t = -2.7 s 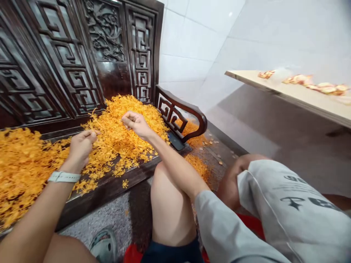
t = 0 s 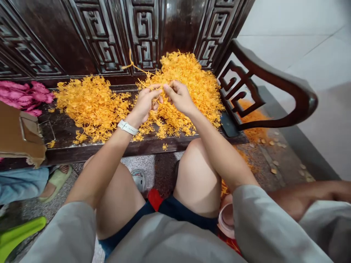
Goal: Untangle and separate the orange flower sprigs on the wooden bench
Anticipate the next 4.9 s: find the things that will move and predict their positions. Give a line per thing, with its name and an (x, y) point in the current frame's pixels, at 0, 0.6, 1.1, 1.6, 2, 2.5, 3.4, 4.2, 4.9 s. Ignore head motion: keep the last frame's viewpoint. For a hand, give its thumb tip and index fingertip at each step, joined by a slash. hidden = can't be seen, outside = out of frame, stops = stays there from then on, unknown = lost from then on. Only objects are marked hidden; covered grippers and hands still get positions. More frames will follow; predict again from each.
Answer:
branching orange flower sprig: (144, 75) (146, 77) (134, 75) (148, 89) (128, 72) (118, 73) (143, 82) (134, 66) (139, 71)
left hand: (163, 87)/(163, 89) (160, 98)/(155, 102) (151, 81)/(152, 91) (152, 85)/(148, 94) (140, 79)/(135, 85) (129, 76)/(127, 84) (154, 95)/(150, 97) (142, 76)/(146, 79) (149, 84)/(147, 86)
right hand: (162, 82)/(168, 93) (184, 83)/(186, 88) (175, 77)/(175, 80) (157, 100)/(166, 109) (184, 66)/(176, 80) (159, 140)/(158, 142) (158, 93)/(162, 94) (170, 84)/(169, 95) (155, 88)/(160, 91)

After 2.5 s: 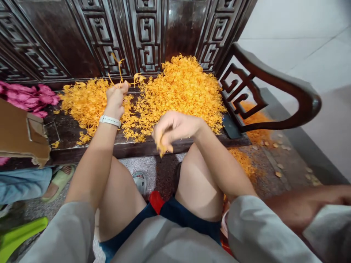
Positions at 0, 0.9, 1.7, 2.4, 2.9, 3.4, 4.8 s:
branching orange flower sprig: (122, 76) (146, 84) (138, 69) (142, 73) (138, 75) (144, 81) (155, 60)
left hand: (133, 79)/(130, 86) (156, 96)/(152, 98) (145, 78)/(148, 82) (151, 86)/(150, 88) (151, 81)/(150, 83) (155, 92)/(154, 72) (154, 63)/(164, 62)
right hand: (162, 139)/(161, 142) (161, 95)/(164, 96) (172, 86)/(171, 97) (158, 90)/(162, 92) (153, 99)/(161, 88) unknown

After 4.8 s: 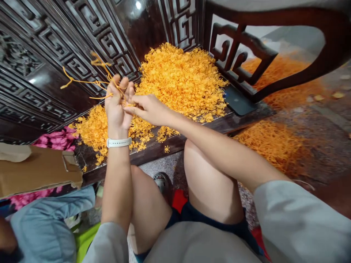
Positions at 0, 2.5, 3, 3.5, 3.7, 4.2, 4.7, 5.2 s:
branching orange flower sprig: (104, 82) (173, 105) (99, 104) (117, 97) (156, 118) (112, 98) (147, 113) (270, 155)
left hand: (111, 83)/(116, 78) (185, 108)/(177, 108) (112, 103)/(113, 105) (142, 100)/(144, 103) (168, 124)/(164, 129) (126, 101)/(130, 103) (156, 114)/(155, 118) (190, 145)/(200, 127)
right hand: (124, 108)/(137, 113) (180, 91)/(183, 109) unknown

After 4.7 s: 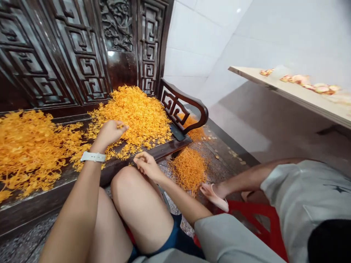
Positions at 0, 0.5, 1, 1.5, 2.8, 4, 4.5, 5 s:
branching orange flower sprig: (121, 126) (194, 156) hidden hidden hidden hidden hidden hidden
orange sprig with blossoms: hidden hidden hidden hidden hidden (128, 108) (172, 79) (166, 79)
left hand: (130, 127)/(126, 132) (165, 145)/(167, 137) unknown
right hand: (135, 157)/(138, 156) (198, 155)/(196, 155) (173, 179)/(173, 178) unknown

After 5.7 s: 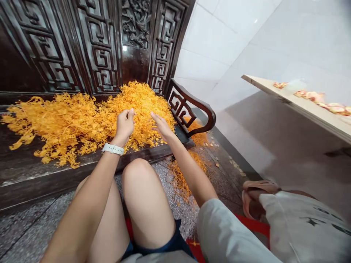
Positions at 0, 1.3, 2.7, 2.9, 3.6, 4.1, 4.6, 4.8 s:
orange sprig with blossoms: (132, 112) (106, 105) (105, 105) (112, 108) (101, 103) (120, 112) (112, 110) (108, 110)
left hand: (134, 106)/(135, 115) (112, 98)/(110, 107) (113, 98)/(110, 109) (118, 101)/(115, 110) (111, 95)/(106, 106) (123, 108)/(120, 112) unknown

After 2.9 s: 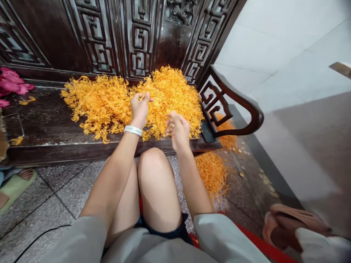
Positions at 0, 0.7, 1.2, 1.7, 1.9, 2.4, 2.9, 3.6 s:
orange sprig with blossoms: (144, 95) (134, 89) (151, 100) (143, 97) (140, 96) (169, 111) (168, 109) (162, 102)
left hand: (151, 88)/(146, 97) (144, 81)/(138, 92) (154, 96)/(150, 100) unknown
right hand: (174, 107)/(171, 112) (158, 145)/(153, 151) (158, 103)/(159, 111) (162, 124)/(158, 135) (169, 114)/(169, 117) (180, 95)/(178, 102) (178, 111)/(182, 125) (196, 110)/(193, 111)

